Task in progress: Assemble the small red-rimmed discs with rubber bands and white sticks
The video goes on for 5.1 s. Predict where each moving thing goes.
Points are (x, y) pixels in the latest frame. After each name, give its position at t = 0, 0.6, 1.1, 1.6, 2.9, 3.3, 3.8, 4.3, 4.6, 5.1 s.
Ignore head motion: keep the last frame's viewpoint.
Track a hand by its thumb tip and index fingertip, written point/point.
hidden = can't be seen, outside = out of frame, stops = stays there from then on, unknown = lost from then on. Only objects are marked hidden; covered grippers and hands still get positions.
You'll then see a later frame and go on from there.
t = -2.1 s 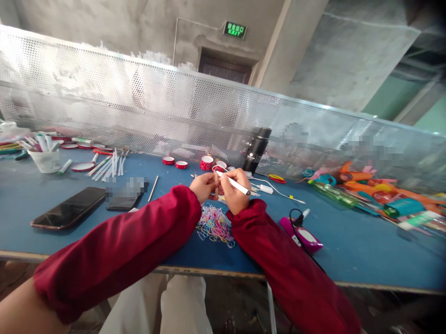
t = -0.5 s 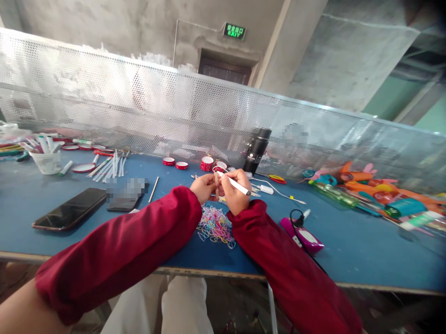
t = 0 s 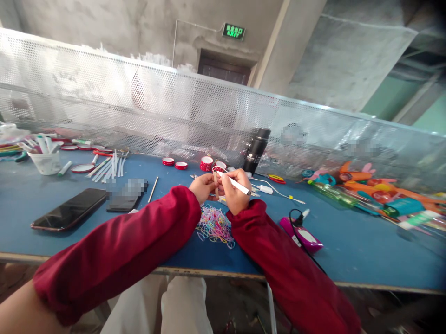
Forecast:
small flat wooden stick: (215, 179) (215, 179) (215, 178) (215, 178) (215, 178) (215, 177) (211, 169) stops
left hand: (223, 183)/(222, 182) (221, 183)/(222, 183) (222, 184)/(223, 182) (220, 184)/(222, 182) (221, 184)/(223, 182) (220, 182)/(221, 181) (216, 171)/(212, 176) stops
right hand: (224, 175)/(226, 178) (223, 175)/(225, 178) (224, 175)/(225, 177) (223, 175)/(225, 178) (223, 175)/(225, 178) (228, 172)/(228, 171) (213, 179)/(222, 173) (214, 179)/(220, 176) (211, 182)/(218, 174) (209, 182)/(217, 174)

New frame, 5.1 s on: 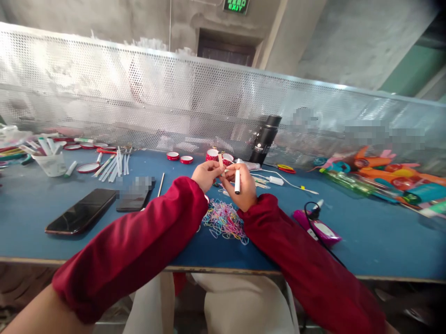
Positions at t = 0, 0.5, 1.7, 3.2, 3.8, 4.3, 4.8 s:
small flat wooden stick: (221, 161) (221, 160) (221, 165) (224, 174) stops
left hand: (227, 166)/(223, 170) (226, 167)/(224, 170) (228, 169)/(225, 169) (236, 181)/(230, 177) (231, 182)/(228, 178) stops
right hand: (220, 178)/(228, 169) (219, 179)/(226, 169) (223, 178)/(227, 171) (232, 171)/(234, 173) stops

